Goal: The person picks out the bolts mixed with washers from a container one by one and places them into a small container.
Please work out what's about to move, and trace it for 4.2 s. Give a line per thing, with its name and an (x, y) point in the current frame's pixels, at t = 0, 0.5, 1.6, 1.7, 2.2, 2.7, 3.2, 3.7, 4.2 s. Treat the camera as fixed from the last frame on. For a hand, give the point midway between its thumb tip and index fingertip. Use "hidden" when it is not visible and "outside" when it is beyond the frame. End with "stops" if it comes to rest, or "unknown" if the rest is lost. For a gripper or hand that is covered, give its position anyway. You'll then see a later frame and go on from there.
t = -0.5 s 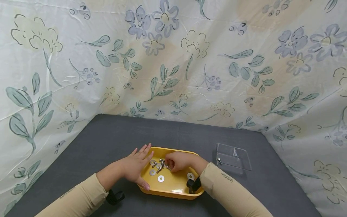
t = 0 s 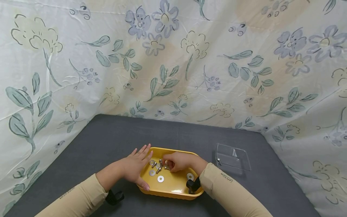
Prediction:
silver bolt: (168, 168) (168, 168) (169, 157) (170, 156) (174, 150) (183, 144) (200, 140) (215, 141) (224, 142)
right hand: (168, 170) (169, 171) (170, 160) (171, 159) (175, 152) (184, 146) (201, 141) (216, 143) (226, 144)

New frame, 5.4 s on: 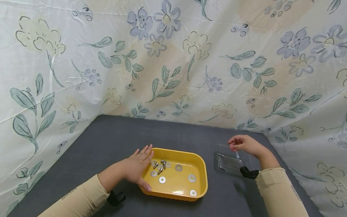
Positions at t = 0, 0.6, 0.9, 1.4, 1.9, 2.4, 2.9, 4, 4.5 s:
right hand: (231, 146) (225, 142) (219, 139) (204, 136) (189, 140) (178, 149) (171, 158) (166, 168) (165, 168)

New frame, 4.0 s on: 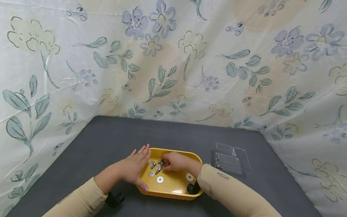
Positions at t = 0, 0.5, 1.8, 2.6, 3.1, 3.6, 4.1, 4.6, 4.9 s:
silver bolt: (162, 165) (162, 164) (163, 165) (167, 161) (170, 154) (177, 145) (186, 140) (199, 139) (206, 138)
right hand: (163, 168) (162, 168) (164, 170) (168, 164) (171, 158) (178, 149) (188, 144) (200, 143) (208, 142)

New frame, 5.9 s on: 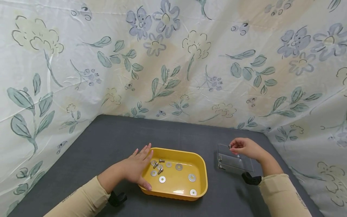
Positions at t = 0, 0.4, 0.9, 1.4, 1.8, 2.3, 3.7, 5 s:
silver bolt: (230, 146) (230, 149) (230, 151) (225, 161) stops
right hand: (231, 149) (232, 153) (232, 154) (232, 152) (231, 150) (223, 144) (177, 153) (162, 171)

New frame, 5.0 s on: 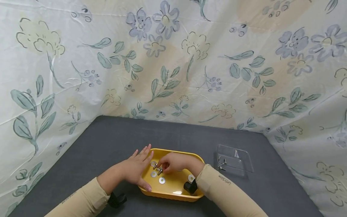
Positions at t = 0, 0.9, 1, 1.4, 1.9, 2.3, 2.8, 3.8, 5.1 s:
silver bolt: (160, 172) (162, 171) (162, 171) (164, 169) (165, 169) (164, 169) (165, 160) (186, 144) (222, 142)
right hand: (162, 172) (166, 174) (166, 174) (166, 171) (167, 172) (165, 171) (166, 163) (187, 147) (224, 144)

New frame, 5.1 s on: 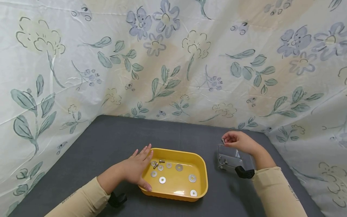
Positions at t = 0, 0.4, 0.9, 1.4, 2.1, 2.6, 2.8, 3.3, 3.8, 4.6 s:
silver bolt: (223, 142) (229, 145) (233, 145) (232, 148) (235, 162) stops
right hand: (225, 144) (231, 146) (235, 147) (236, 147) (234, 145) (225, 144) (218, 143) (197, 145) (177, 152) (166, 165)

